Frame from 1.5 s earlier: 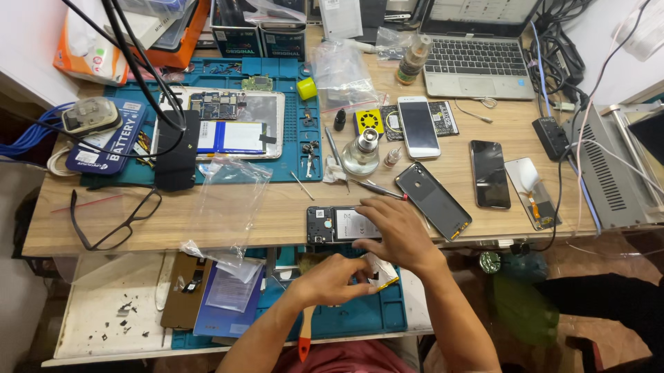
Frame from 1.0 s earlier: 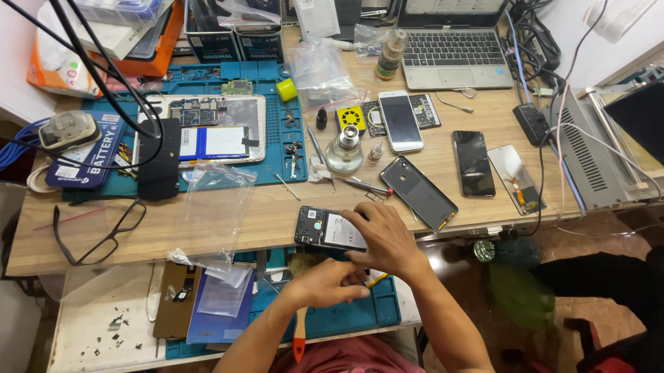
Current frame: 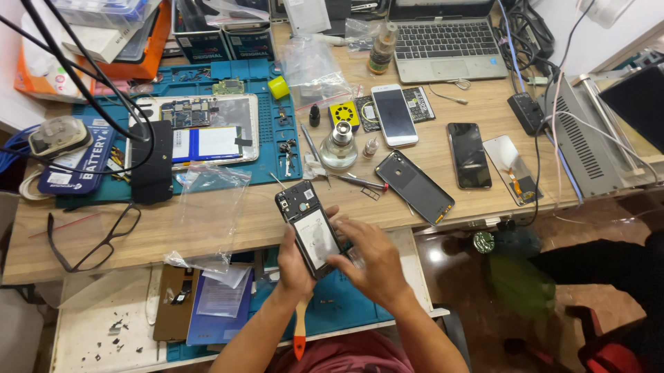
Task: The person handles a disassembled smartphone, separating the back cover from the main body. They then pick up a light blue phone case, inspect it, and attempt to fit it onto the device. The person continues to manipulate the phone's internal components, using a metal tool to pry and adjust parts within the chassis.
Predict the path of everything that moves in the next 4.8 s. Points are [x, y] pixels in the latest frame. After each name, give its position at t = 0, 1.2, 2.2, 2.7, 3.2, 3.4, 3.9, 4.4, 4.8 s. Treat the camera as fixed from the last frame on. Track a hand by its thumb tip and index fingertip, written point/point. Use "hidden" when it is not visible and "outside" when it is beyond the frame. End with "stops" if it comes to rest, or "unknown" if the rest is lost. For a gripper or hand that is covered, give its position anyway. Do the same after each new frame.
black smartphone body: [310, 229] [312, 232] [292, 222] [303, 227] stops
light blue phone back cover with black inside: [414, 188] [406, 188] [333, 231] [357, 224] [349, 231] [349, 231] [341, 239] [343, 242] [342, 245]
left hand: [290, 226]/[323, 206] [286, 225]/[315, 199] [311, 230]/[310, 218] [312, 226]/[311, 198] [312, 226]/[316, 202] [313, 226]/[316, 201] [318, 230]/[318, 216] [322, 234]/[321, 221] [322, 236]/[322, 220]
right hand: [322, 257]/[333, 220] [422, 229]/[443, 178] [355, 262]/[369, 217] [380, 251]/[381, 239] [368, 255]/[367, 245] [366, 254]/[366, 245] [365, 264]/[365, 251] [368, 247]/[364, 239] [371, 250]/[357, 235]

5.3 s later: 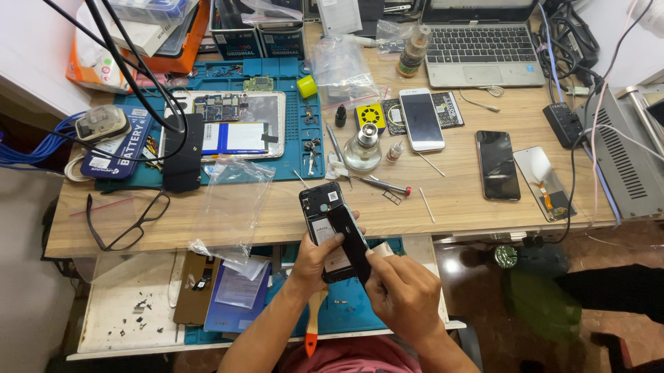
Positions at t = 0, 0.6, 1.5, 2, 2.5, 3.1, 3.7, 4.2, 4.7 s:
black smartphone body: [327, 231] [318, 230] [322, 230] [325, 230] [332, 233] [352, 214] [346, 211] [339, 219] [343, 221]
light blue phone back cover with black inside: [352, 247] [364, 241] [369, 239] [374, 235] [333, 230] [354, 213] [349, 211] [341, 218] [343, 221]
left hand: [345, 234]/[354, 214] [338, 231]/[338, 218] [339, 238]/[341, 214] [333, 235]/[336, 215] [304, 239]/[343, 209] [331, 232]/[331, 196] [357, 243]/[336, 195] [344, 241]/[334, 198] [338, 228]/[348, 215]
right hand: [385, 265]/[368, 254] [377, 267]/[371, 247] [403, 255]/[374, 243] [405, 256]/[363, 245] [337, 267]/[340, 231] [371, 233]/[356, 210] [361, 240]/[351, 213] [349, 254]/[345, 220] [334, 261]/[345, 221]

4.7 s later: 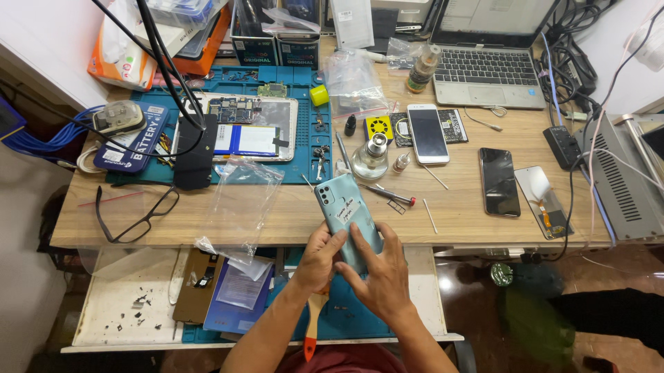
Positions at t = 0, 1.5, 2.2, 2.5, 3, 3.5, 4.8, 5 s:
black smartphone body: [350, 225] [373, 260] [368, 254] [368, 251] [355, 230] [362, 227] [345, 203] [343, 205]
light blue phone back cover with black inside: [350, 225] [373, 260] [368, 254] [368, 251] [355, 230] [362, 227] [345, 203] [343, 205]
left hand: [345, 231]/[355, 220] [373, 253]/[378, 255] [365, 247]/[370, 247] [364, 245]/[371, 242] [346, 229]/[356, 221] [348, 234]/[354, 244] [340, 227]/[347, 239] [339, 224]/[343, 231]
right hand: [340, 264]/[353, 224] [391, 211]/[388, 223] [391, 211]/[385, 229] [393, 215]/[384, 228] [372, 233]/[374, 250] [380, 229]/[381, 246] [373, 237]/[364, 232] [370, 240]/[361, 233]

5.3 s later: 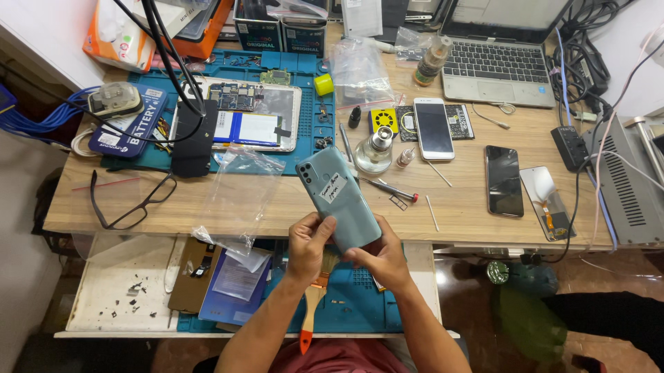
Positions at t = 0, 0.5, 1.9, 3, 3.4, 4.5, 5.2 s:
black smartphone body: [338, 201] [345, 202] [353, 234] [342, 248] [337, 255] [347, 277] [335, 265]
light blue phone back cover with black inside: [338, 201] [345, 202] [353, 234] [342, 248] [337, 255] [347, 277] [335, 265]
left hand: [332, 216]/[336, 226] [343, 220]/[345, 232] [329, 217]/[342, 227] [316, 215]/[323, 221] [322, 215]/[329, 222] [350, 230]/[350, 240] [327, 213]/[326, 223]
right hand: [348, 251]/[356, 214] [349, 241]/[374, 204] [364, 237]/[353, 233] [354, 246]/[357, 260] [344, 254]/[352, 265] [344, 243]/[350, 257] [343, 250]/[352, 263]

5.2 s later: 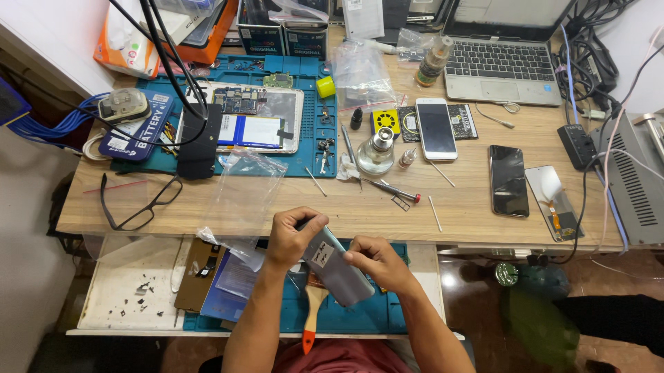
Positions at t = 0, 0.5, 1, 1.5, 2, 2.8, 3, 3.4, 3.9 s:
black smartphone body: [336, 266] [325, 252] [320, 242] [326, 214] [327, 218] [327, 219] [322, 219] [328, 217] [342, 225]
light blue phone back cover with black inside: [336, 266] [325, 252] [320, 242] [326, 214] [327, 218] [327, 219] [322, 219] [339, 214] hidden
left hand: [327, 214]/[326, 224] [309, 204]/[311, 215] [294, 197]/[297, 205] [303, 202]/[293, 186] [324, 208]/[328, 202] [300, 198]/[346, 190] [309, 202]/[319, 188] [330, 211]/[318, 193] [345, 220]/[328, 191]
right hand: [344, 251]/[353, 264] [347, 247]/[350, 260] [352, 241]/[356, 256] [366, 233]/[357, 224] [329, 269]/[337, 240] [352, 235]/[342, 247] [338, 240]/[338, 244] [345, 240]/[349, 237] [345, 206]/[353, 207]

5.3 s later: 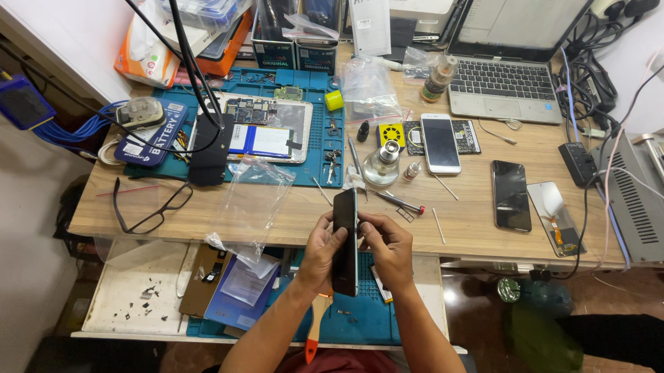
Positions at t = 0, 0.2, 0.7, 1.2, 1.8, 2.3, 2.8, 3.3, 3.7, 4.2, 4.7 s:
left hand: [346, 230]/[346, 213] [346, 229]/[344, 214] [348, 227]/[339, 205] [354, 234]/[338, 198] [372, 260]/[339, 202] [370, 266]/[342, 209] [367, 255]/[334, 199] [357, 250]/[325, 198] [347, 234]/[327, 197] [346, 231]/[327, 196] [341, 230]/[328, 203]
right hand: [366, 225]/[360, 213] [366, 225]/[360, 215] [366, 226]/[361, 215] [369, 220]/[364, 214] [371, 220]/[367, 209] [380, 227]/[373, 218] [370, 217]/[362, 203] [365, 221]/[355, 207] [361, 228]/[356, 201] [356, 238]/[356, 205] [344, 238]/[351, 217]

